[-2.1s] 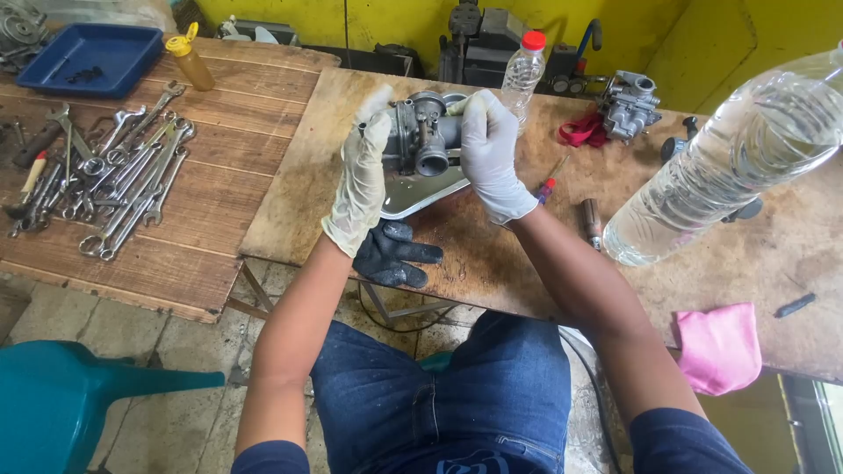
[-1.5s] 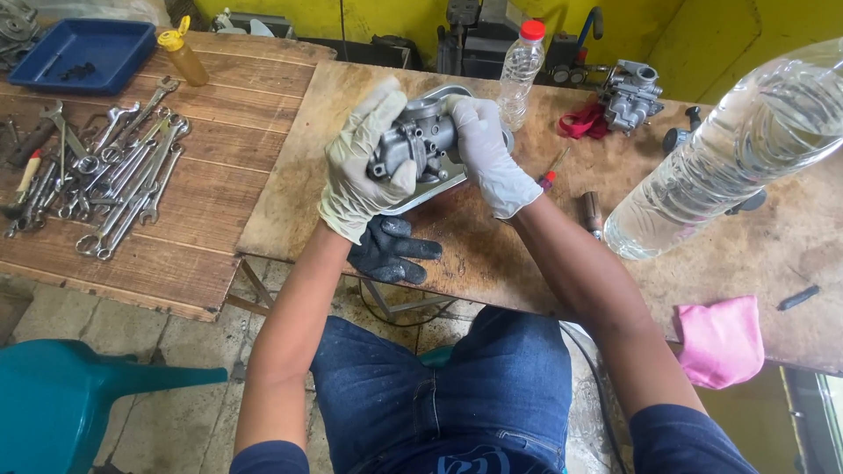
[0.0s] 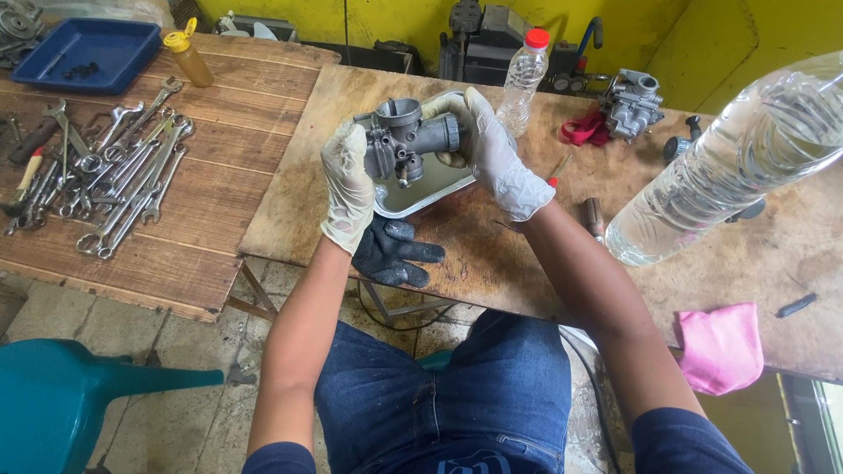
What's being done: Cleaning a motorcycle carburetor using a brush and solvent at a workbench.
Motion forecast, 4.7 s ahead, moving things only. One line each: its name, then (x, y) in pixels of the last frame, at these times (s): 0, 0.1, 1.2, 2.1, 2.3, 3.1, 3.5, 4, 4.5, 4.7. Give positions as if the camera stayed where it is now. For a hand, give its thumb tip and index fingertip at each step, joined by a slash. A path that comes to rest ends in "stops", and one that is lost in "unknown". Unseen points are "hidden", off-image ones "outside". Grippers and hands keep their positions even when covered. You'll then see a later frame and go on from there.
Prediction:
small clear plastic bottle with red cap: (523, 80) (523, 80) (523, 80) (479, 56) (458, 90) (480, 93) (492, 97) (512, 106) (474, 115) (474, 114)
left hand: (349, 132)/(373, 143) (356, 134)/(378, 139) (352, 128)/(382, 132) (355, 123)/(369, 137) (359, 126)/(369, 118) (379, 128)/(384, 129) (375, 128)/(382, 129) (371, 126)/(378, 136) (376, 132)/(382, 134) (376, 138)/(375, 127)
right hand: (470, 88)/(428, 118) (450, 99)/(428, 120) (540, 61)/(568, 37) (484, 79)/(489, 21) (486, 95)/(461, 56) (453, 76)/(459, 77) (497, 72)/(495, 112) (521, 88)/(518, 122) (471, 94)/(473, 120) (471, 90)/(471, 126)

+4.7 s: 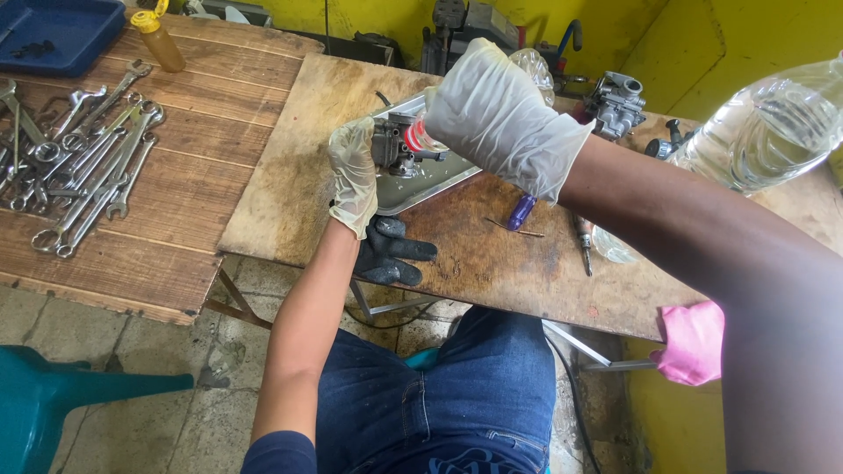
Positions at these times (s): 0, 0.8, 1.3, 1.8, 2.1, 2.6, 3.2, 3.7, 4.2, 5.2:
grey metal carburetor: (395, 145) (395, 142) (393, 144) (409, 151) (410, 153) (411, 157) (415, 161) (416, 162) (414, 162) (412, 168)
left hand: (363, 128)/(362, 118) (369, 122)/(371, 129) (369, 119)/(371, 140) (375, 120)/(382, 134) (376, 121)/(380, 133) (398, 131)/(385, 135) (402, 130)/(391, 134) (384, 125)/(392, 135) (379, 125)/(385, 130) (370, 129)/(394, 148)
right hand: (469, 81)/(469, 118) (466, 102)/(467, 132) (453, 95)/(458, 122) (460, 70)/(461, 100) (468, 82)/(464, 107) (474, 81)/(474, 108) (482, 89)/(482, 115) (476, 89)/(477, 118) (474, 92)/(480, 122) (454, 100)/(458, 132)

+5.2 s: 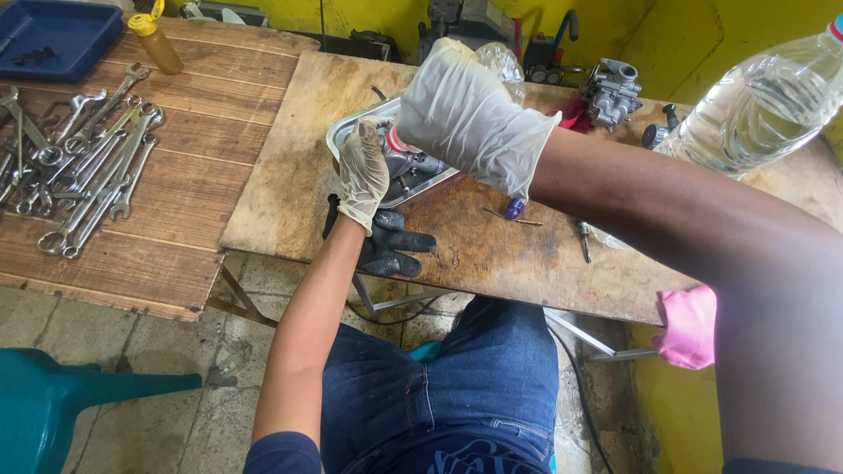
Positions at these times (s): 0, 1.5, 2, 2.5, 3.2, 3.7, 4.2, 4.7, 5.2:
small clear plastic bottle with red cap: (453, 103) (480, 88) (492, 103) (484, 94) (465, 75) (455, 91) (454, 103) (480, 115) (497, 120)
left hand: (364, 125)/(389, 144) (366, 121)/(395, 119) (365, 122)/(395, 120) (366, 121)/(382, 153) (364, 126)/(394, 126) (363, 125)/(394, 138) (363, 127)/(395, 142) (364, 126)/(396, 120) (364, 122)/(398, 122)
right hand: (446, 93)/(450, 125) (486, 81)/(482, 106) (492, 91)/(497, 117) (476, 80)/(485, 108) (458, 59)/(465, 91) (448, 85)/(454, 117) (443, 91)/(448, 130) (464, 106)/(480, 130) (488, 104)/(498, 132)

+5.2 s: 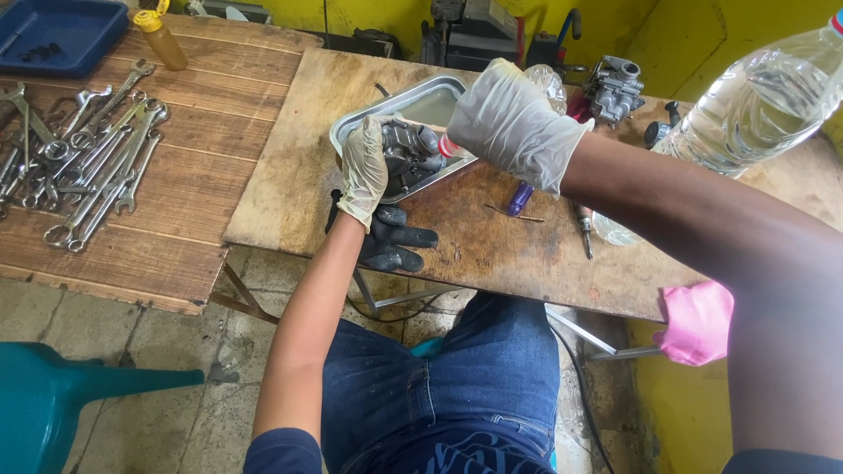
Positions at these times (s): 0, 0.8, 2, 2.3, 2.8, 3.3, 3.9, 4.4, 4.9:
grey metal carburetor: (407, 153) (407, 153) (403, 152) (407, 155) (409, 150) (412, 147) (399, 134) (405, 125) (415, 132)
small clear plastic bottle with red cap: (499, 116) (492, 103) (479, 113) (472, 140) (497, 174) (501, 201) (508, 204) (501, 203) (502, 215)
left hand: (368, 117)/(401, 118) (367, 117)/(400, 119) (368, 118)/(399, 128) (371, 117)/(399, 113) (383, 110)/(389, 113) (417, 135)/(392, 98) (405, 113)/(380, 101) (426, 109)/(395, 96) (443, 122)/(403, 109)
right hand: (491, 100)/(500, 127) (488, 87)/(495, 106) (473, 97)/(480, 121) (480, 122)/(462, 92) (481, 182)/(491, 144) (479, 230)/(500, 181) (482, 233)/(501, 188) (480, 235)/(505, 195) (485, 237)/(507, 214)

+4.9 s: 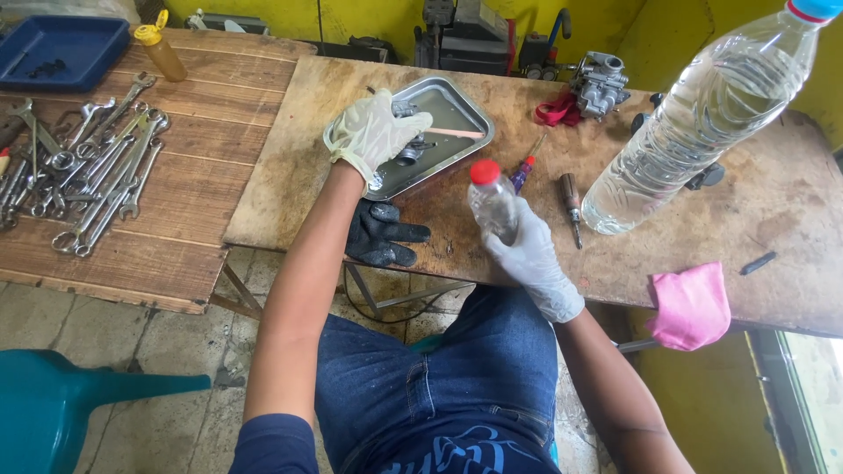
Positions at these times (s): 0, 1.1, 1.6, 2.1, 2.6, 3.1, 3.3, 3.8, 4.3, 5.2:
small clear plastic bottle with red cap: (494, 209) (482, 128) (496, 103) (497, 109) (490, 123) (489, 122) (486, 132) (485, 129) (485, 103) (482, 90)
left hand: (432, 120)/(393, 110) (434, 91)/(394, 122) (429, 79)/(396, 119) (426, 78)/(395, 121) (422, 75)/(396, 126) (411, 75)/(390, 125) (413, 74)/(391, 126) (426, 82)/(387, 116) (427, 70)/(395, 128) (422, 64)/(416, 79)
right hand: (478, 232)/(499, 209) (511, 126)/(512, 138) (522, 94)/(505, 126) (512, 97)/(508, 130) (497, 114)/(502, 143) (499, 112)/(502, 142) (496, 119)/(500, 148) (481, 117)/(493, 143) (523, 82)/(512, 106) (560, 82)/(521, 99)

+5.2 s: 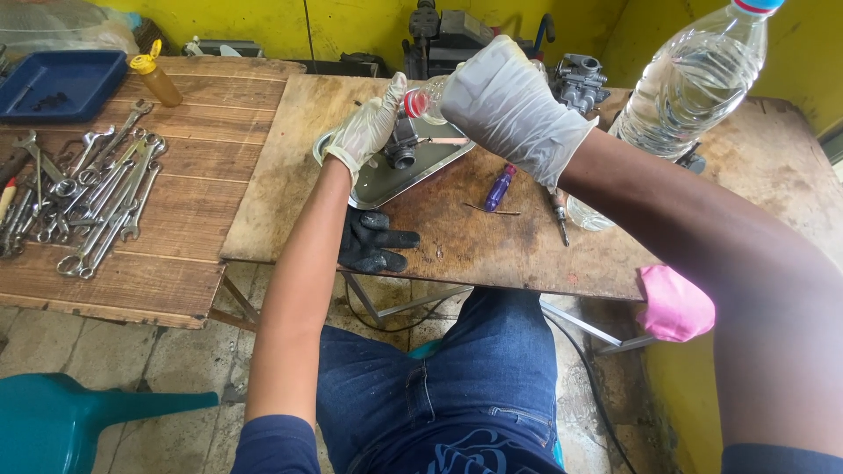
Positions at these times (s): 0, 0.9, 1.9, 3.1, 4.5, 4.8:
grey metal carburetor: (400, 140) (383, 151) (362, 136) (354, 128) (357, 132) (363, 133)
small clear plastic bottle with red cap: (461, 96) (480, 125) (469, 129) (455, 131) (442, 158) (455, 136)
left hand: (400, 74)/(399, 89) (369, 121)/(382, 129) (327, 109)/(354, 114) (312, 109)/(348, 108) (318, 120)/(336, 128) (322, 126)/(347, 131)
right hand: (535, 85)/(498, 103) (514, 103)/(506, 129) (499, 113)/(491, 134) (487, 123)/(478, 132) (451, 175)/(459, 169) (478, 159)/(483, 142)

